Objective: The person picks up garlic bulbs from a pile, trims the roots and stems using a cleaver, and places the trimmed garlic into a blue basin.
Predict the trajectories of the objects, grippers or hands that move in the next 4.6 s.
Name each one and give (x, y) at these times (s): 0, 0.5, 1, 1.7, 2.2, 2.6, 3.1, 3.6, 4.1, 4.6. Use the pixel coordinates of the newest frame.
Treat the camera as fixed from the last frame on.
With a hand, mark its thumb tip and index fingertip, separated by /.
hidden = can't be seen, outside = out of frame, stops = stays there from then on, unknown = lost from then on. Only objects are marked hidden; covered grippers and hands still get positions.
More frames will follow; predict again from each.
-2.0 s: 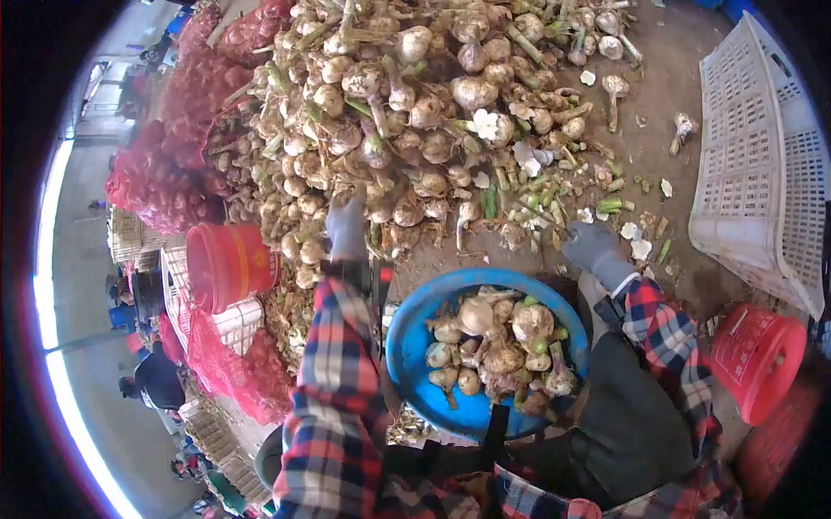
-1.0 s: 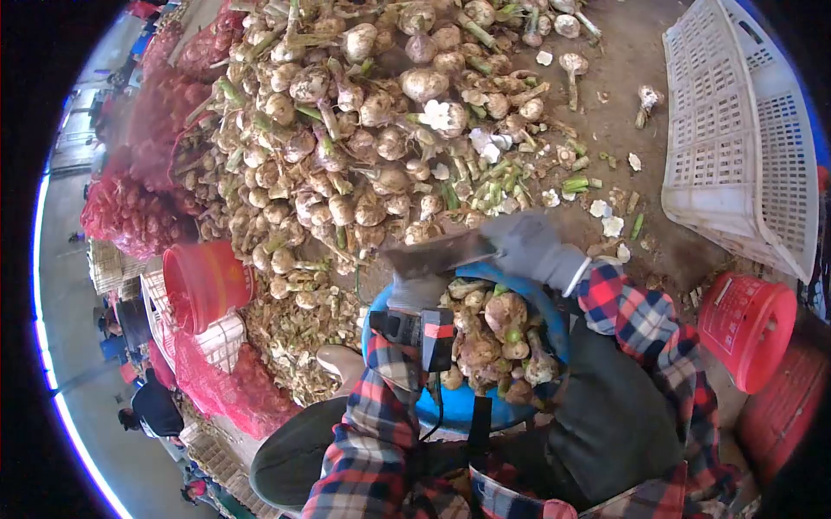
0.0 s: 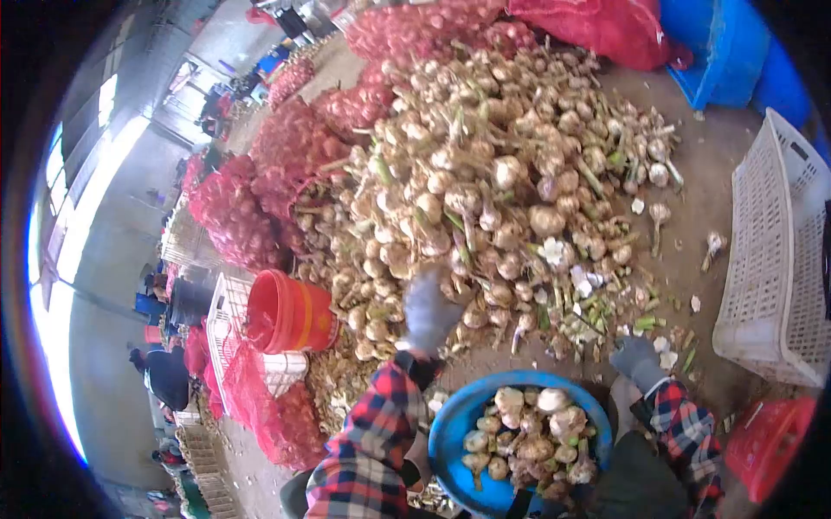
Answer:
cleaver: (593, 326) (556, 304) (517, 351) (612, 290) (600, 326) (605, 331) (607, 335) (605, 337) (568, 325) (527, 338)
garlic bulb: (454, 285) (519, 304) (518, 331) (589, 345) (561, 404) (536, 422) stops
garlic bulb: hidden hidden hidden hidden hidden (546, 304) (437, 300) (356, 305) hidden hidden
garlic bulb: hidden hidden hidden hidden hidden hidden hidden hidden (434, 327) (505, 335)
left hand: (464, 302)/(446, 276) (511, 343)/(511, 327) (529, 364)/(533, 354) (565, 363)/(554, 330) (579, 387)/(589, 378) (537, 336)/(560, 315) (440, 313)/(447, 284) (367, 320)/(364, 309) (438, 352)/(441, 342) (516, 352)/(512, 338)
right hand: (612, 353)/(618, 348) (583, 348)/(582, 347) (563, 362)/(564, 353) (608, 328)/(594, 332) (613, 354)/(613, 345) (617, 365)/(622, 353) (616, 367)/(627, 362) (618, 365)/(628, 355) (586, 352)/(598, 348) (550, 359)/(554, 351)

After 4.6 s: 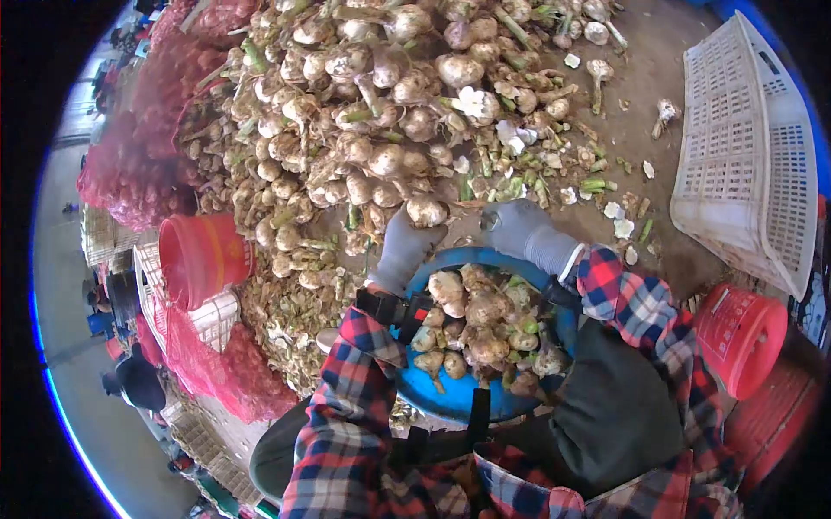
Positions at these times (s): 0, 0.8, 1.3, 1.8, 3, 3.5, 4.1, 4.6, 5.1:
cleaver: (454, 209) (506, 193) (513, 163) (485, 161) (442, 209) (527, 186) (512, 182) (485, 138) (528, 197)
garlic bulb: (426, 209) (434, 240) (447, 228) (489, 228) hidden hidden hidden hidden hidden
garlic bulb: hidden hidden hidden hidden (431, 191) (444, 236) (439, 223) (489, 218) (452, 354)
left hand: (443, 228)/(435, 212) (469, 247)/(458, 240) (470, 245)/(459, 218) (503, 234)/(499, 211) (446, 221)/(439, 205) (473, 245)/(453, 210) (476, 238)/(451, 204) (486, 208)/(483, 188) (423, 240)/(438, 217)
right hand: (488, 231)/(491, 222) (536, 226)/(525, 210) (532, 213)/(535, 212) (509, 220)/(507, 198) (502, 225)/(501, 211) (551, 210)/(548, 204) (536, 204)/(545, 202) (516, 208)/(509, 185) (563, 236)/(561, 215)

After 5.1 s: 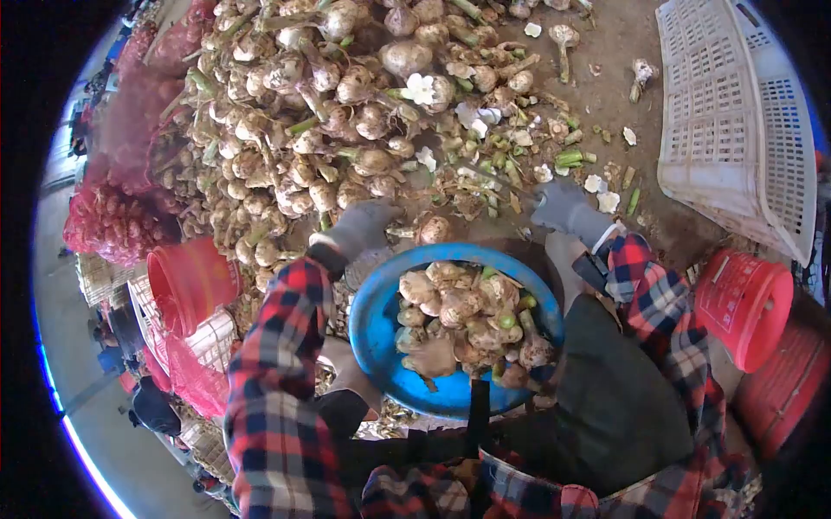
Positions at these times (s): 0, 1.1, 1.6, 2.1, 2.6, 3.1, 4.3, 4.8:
cleaver: (497, 180) (431, 209) (504, 104) (496, 164) (505, 158) (417, 202) (482, 185) (472, 187)
garlic bulb: hidden (429, 194) (498, 189) (461, 299) hidden hidden hidden hidden
garlic bulb: hidden hidden hidden hidden (302, 138) (438, 230) (476, 346) hidden
left hand: (390, 241)/(403, 215) (449, 231)/(446, 218) (471, 216)/(457, 183) (476, 273)/(482, 253) (312, 130)/(309, 126) (445, 225)/(447, 208) (417, 237)/(416, 207) (361, 191)/(350, 177)
right hand: (539, 218)/(536, 196) (487, 212)/(485, 200) (509, 158)/(491, 166) (534, 194)/(536, 185) (535, 208)/(544, 194) (488, 207)/(484, 197) (522, 209)/(523, 195) (512, 204)/(516, 187)

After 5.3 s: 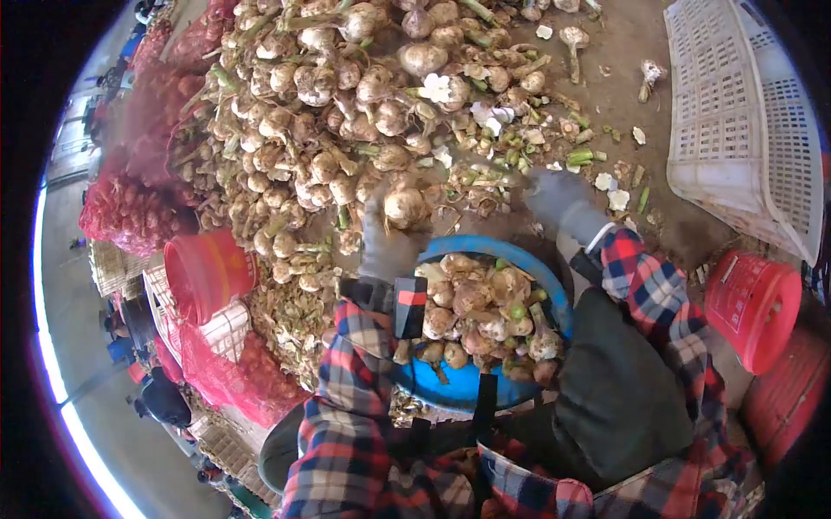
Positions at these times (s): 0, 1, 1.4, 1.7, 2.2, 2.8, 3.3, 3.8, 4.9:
cleaver: (487, 178) (427, 223) (532, 149) (512, 166) (451, 179) (494, 166) (424, 227) (531, 160) (528, 160)
garlic bulb: (405, 206) (434, 194) (476, 319) hidden hidden hidden hidden hidden hidden
garlic bulb: hidden hidden hidden (307, 77) (434, 222) (416, 197) (432, 192) (463, 274) hidden
left hand: (417, 212)/(405, 185) (460, 218)/(454, 199) (452, 259)/(455, 240) (317, 79)/(325, 78) (440, 226)/(440, 208) (424, 198)/(427, 184) (449, 217)/(443, 201) (444, 257)/(458, 227) (453, 213)/(447, 181)
right hand: (529, 194)/(529, 185) (478, 215)/(480, 203) (571, 179)/(571, 167) (542, 190)/(544, 175) (503, 196)/(499, 184) (543, 195)/(543, 187) (486, 223)/(482, 203) (564, 190)/(566, 182) (550, 194)/(550, 186)

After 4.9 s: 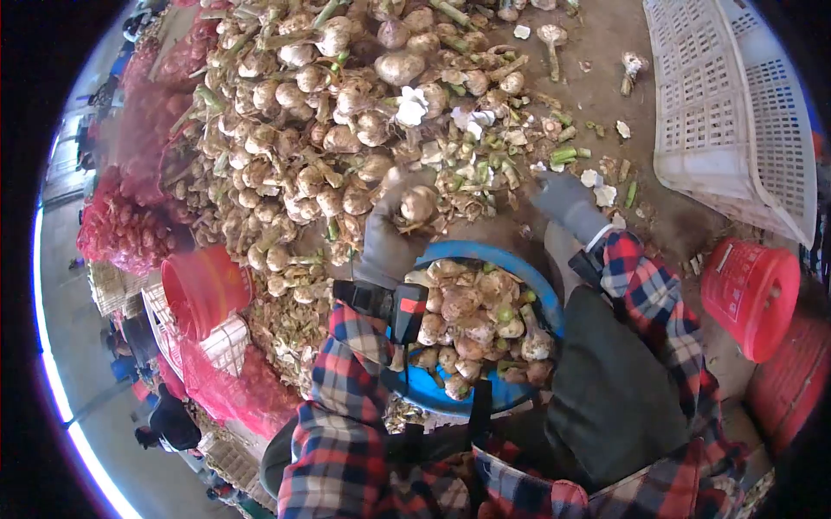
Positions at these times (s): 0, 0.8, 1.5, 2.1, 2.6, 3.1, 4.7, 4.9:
cleaver: (509, 162) (518, 165) (462, 165) (423, 230) (439, 201) (458, 177) (525, 155) (497, 100)
garlic bulb: (417, 204) (429, 246) hidden hidden hidden hidden hidden hidden
garlic bulb: hidden hidden (390, 178) (413, 203) (426, 223) (425, 231) hidden hidden
garlic bulb with green stem: hidden hidden (427, 102) (427, 102) (427, 102) (427, 102) (418, 201) (479, 174)
left hand: (434, 220)/(426, 189) (411, 236)/(443, 228) (410, 180)/(405, 171) (436, 236)/(428, 214) (444, 224)/(435, 209) (441, 239)/(445, 227) (456, 212)/(445, 183) (477, 208)/(456, 158)
right hand: (533, 195)/(534, 186) (539, 193)/(542, 186) (510, 194)/(511, 184) (480, 223)/(480, 208) (498, 201)/(498, 190) (513, 199)/(509, 194) (545, 184)/(544, 177) (504, 161)/(495, 168)

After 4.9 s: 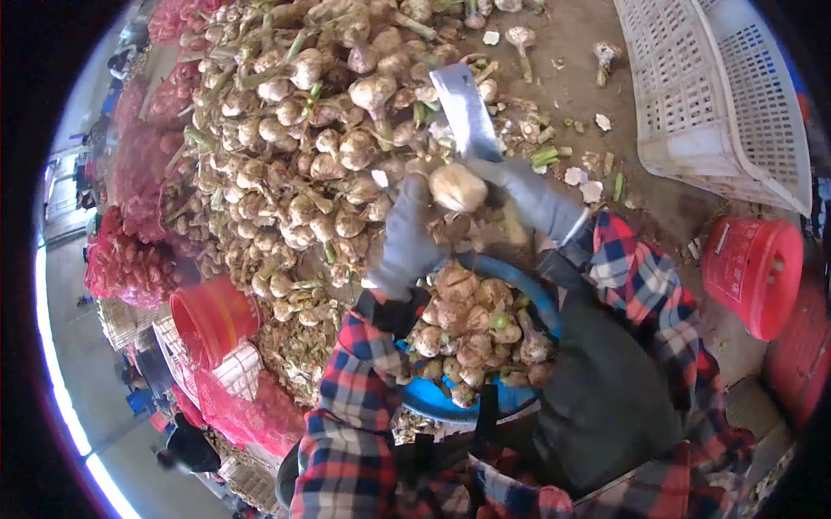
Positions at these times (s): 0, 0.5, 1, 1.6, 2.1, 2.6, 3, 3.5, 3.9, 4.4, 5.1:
cleaver: (464, 113) (418, 177) (475, 169) (460, 158) (427, 204) (396, 221) (465, 161) (370, 247) (365, 215) (385, 244) (385, 257)
garlic bulb with green stem: (457, 187) (444, 230) (468, 393) hidden hidden hidden hidden hidden hidden hidden hidden
garlic bulb: hidden hidden (324, 145) (322, 147) (393, 198) (390, 205) (462, 316) (462, 316) hidden hidden hidden
garlic bulb: hidden hidden hidden hidden hidden hidden hidden (297, 233) (387, 260) (367, 231) (373, 240)
left hand: (454, 222)/(428, 177) (449, 226)/(450, 212) (334, 161)/(318, 161) (326, 170)/(313, 157) (412, 229)/(412, 214) (416, 240)/(415, 228) (384, 268)/(370, 242) (294, 232)/(305, 224) (389, 249)/(385, 233) (395, 251)/(386, 229) (400, 261)/(392, 251)
right hand: (476, 172)/(470, 180) (476, 195)/(471, 179) (510, 208)/(519, 192) (493, 202)/(503, 188) (461, 213)/(465, 203) (453, 220)/(449, 208) (483, 218)/(497, 213) (418, 291)/(423, 274) (422, 221)/(423, 206) (434, 230)/(434, 217) (421, 241)/(419, 226)

